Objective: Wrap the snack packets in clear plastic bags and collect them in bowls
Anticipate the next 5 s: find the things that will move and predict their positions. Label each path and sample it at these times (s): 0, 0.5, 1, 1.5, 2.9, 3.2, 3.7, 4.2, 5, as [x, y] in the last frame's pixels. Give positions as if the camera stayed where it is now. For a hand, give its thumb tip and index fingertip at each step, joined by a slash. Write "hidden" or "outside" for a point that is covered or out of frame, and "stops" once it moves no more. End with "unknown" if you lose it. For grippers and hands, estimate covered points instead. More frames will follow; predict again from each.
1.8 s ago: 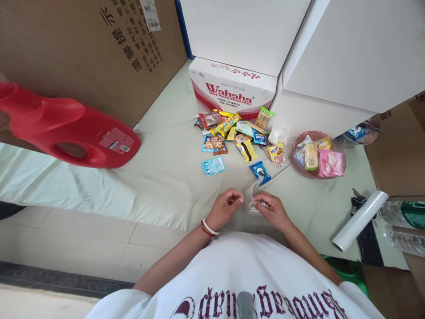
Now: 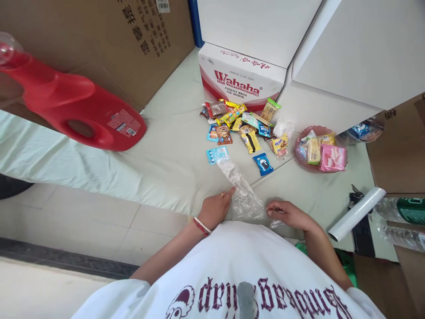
clear plastic bag: [244, 197] [243, 194] [252, 193] [239, 190] [244, 188] [246, 188] [242, 185] stops
left hand: [227, 200]/[233, 189] [228, 203]/[235, 195] [252, 186]/[248, 188] [204, 179]/[201, 181] [225, 169]/[226, 176] [237, 172]/[231, 178] [217, 174]/[216, 171] [222, 196]/[225, 180] [224, 199]/[223, 181]
right hand: [268, 211]/[268, 214] [248, 186]/[249, 189] [250, 186]/[250, 190] [266, 188]/[265, 193] [263, 171]/[263, 173] [260, 171]/[260, 173] [261, 171]/[262, 172] [283, 122]/[286, 122] [268, 117]/[279, 113]

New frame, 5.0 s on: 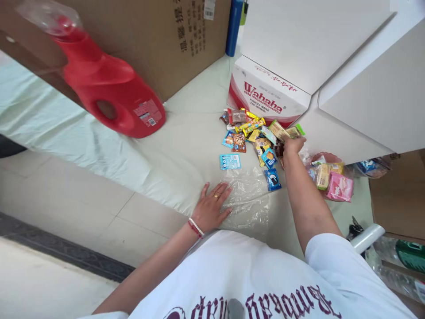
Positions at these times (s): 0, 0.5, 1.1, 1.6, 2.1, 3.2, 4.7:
clear plastic bag: [248, 198] [248, 198] [245, 200] [237, 199] [238, 203] [235, 201] [236, 199]
green-edged cracker packets: [287, 132] [286, 128] [281, 129] [258, 181] [260, 184] [236, 188] [237, 191]
left hand: [230, 207]/[232, 188] [223, 189]/[219, 189] [231, 195]/[223, 185] [233, 188]/[219, 170] [218, 195]/[222, 190] [222, 206]/[221, 183] [205, 212]/[212, 211]
right hand: [284, 135]/[295, 133] [284, 133]/[284, 134] [275, 136]/[280, 135] [263, 186]/[255, 178] [262, 189]/[260, 179] [236, 196]/[245, 187] [265, 211]/[260, 209]

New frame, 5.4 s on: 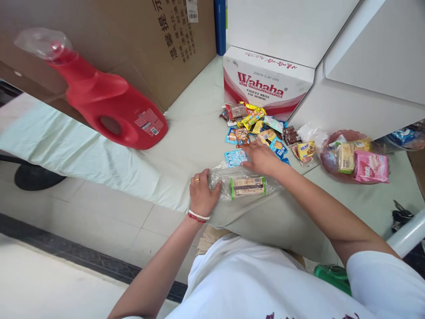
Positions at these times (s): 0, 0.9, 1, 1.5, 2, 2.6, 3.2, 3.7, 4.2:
clear plastic bag: [243, 183] [231, 191] [232, 190] [247, 185] [242, 183] [250, 192] [375, 145] [337, 141] hidden
green-edged cracker packets: [248, 186] [240, 187] [240, 187] [246, 185] [242, 182] [250, 192] [375, 146] [336, 141] hidden
left hand: [218, 181]/[210, 169] [206, 184]/[206, 176] [216, 186]/[209, 178] [246, 186]/[248, 186] [244, 185]/[231, 171] [262, 223]/[269, 220] [224, 210]/[227, 212] [226, 209]/[230, 208] [219, 208]/[224, 207]
right hand: [243, 163]/[242, 151] [257, 193]/[239, 191] [256, 194]/[238, 191] [261, 189]/[250, 182] [254, 180]/[251, 181] [266, 197]/[262, 198] [393, 146]/[394, 138] [349, 138]/[355, 139] [326, 126]/[334, 130]

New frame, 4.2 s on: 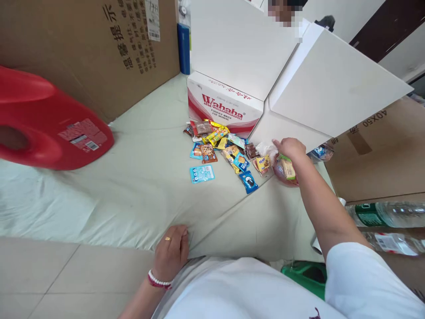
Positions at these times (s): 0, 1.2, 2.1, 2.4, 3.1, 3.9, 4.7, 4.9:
clear plastic bag: [267, 148] [238, 213] [245, 213] [241, 211] [228, 199] [220, 216] [217, 215] [222, 219]
left hand: [184, 232]/[190, 229] [223, 206]/[217, 215] [235, 218]/[232, 222] [237, 213]/[233, 213] [205, 192]/[198, 198] [190, 196]/[185, 208] [189, 210]/[168, 188] [193, 214]/[205, 205]
right hand: [275, 144]/[281, 147] [254, 199]/[257, 204] [250, 200]/[239, 201] [240, 203]/[238, 204] [252, 215]/[254, 216] [268, 190]/[268, 193] [254, 189]/[254, 193] [257, 178]/[258, 180]

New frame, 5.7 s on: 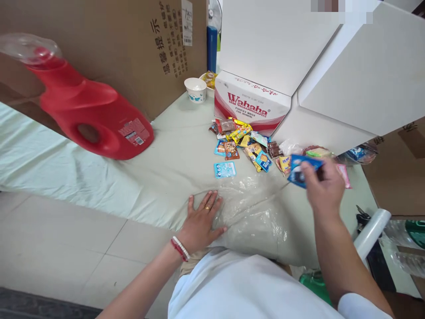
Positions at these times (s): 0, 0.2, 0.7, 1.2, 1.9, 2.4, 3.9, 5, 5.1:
clear plastic bag: [252, 211] [252, 211] [252, 211] [252, 211] [252, 211] [241, 202] [238, 201] [266, 190] [286, 188]
dark blue cookie packet: [303, 170] [235, 203] [240, 212] [240, 212] [235, 213] [244, 205] [238, 198] [257, 190] [277, 191]
brown snack packet: [231, 151] [231, 151] [229, 149] [244, 202] [238, 207] [236, 205] [225, 201] [257, 193] [274, 189]
left hand: [224, 226]/[222, 199] [223, 225]/[221, 198] [223, 229]/[213, 196] [219, 208]/[217, 192] [218, 214]/[220, 193] [201, 243]/[219, 225] [211, 200]/[214, 201] [256, 209]/[250, 191] [259, 210]/[254, 192]
right hand: [299, 163]/[299, 159] [237, 213]/[235, 207] [221, 157]/[231, 145] [250, 195]/[244, 196] [244, 213]/[237, 201] [261, 242]/[250, 213] [239, 215]/[220, 208] [255, 203]/[252, 190] [279, 195]/[278, 184]

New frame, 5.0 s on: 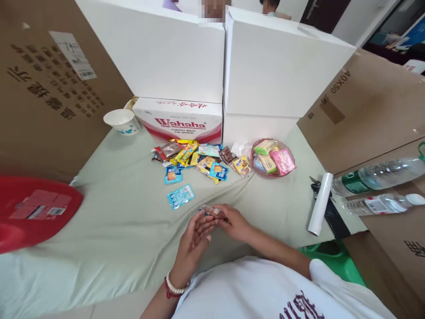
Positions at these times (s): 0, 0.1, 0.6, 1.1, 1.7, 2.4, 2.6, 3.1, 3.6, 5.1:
clear plastic bag: [210, 213] [227, 204] [265, 164] [260, 170] stops
dark blue cookie packet: [208, 212] [226, 205] [265, 164] [260, 170] stops
brown snack packet: [214, 212] [229, 200] hidden hidden hidden hidden hidden hidden hidden hidden
clear plastic bag: hidden hidden hidden [238, 147] [228, 199] [213, 226] [212, 222] [210, 217] [209, 221] [203, 219]
left hand: [210, 233]/[205, 213] [214, 233]/[210, 213] [176, 244]/[173, 238] [170, 250]/[174, 246] [197, 237]/[200, 236] [205, 222]/[204, 225] [206, 221]/[204, 223] [217, 225]/[217, 233] [214, 231]/[213, 232] [190, 214]/[191, 216]
right hand: [215, 222]/[210, 210] [235, 205]/[233, 194] [272, 164]/[273, 163] [247, 149]/[244, 149] [232, 190]/[241, 189] [225, 214]/[225, 218] [222, 227]/[224, 227] [218, 228]/[224, 230] [220, 227]/[226, 228] [232, 232]/[233, 236]

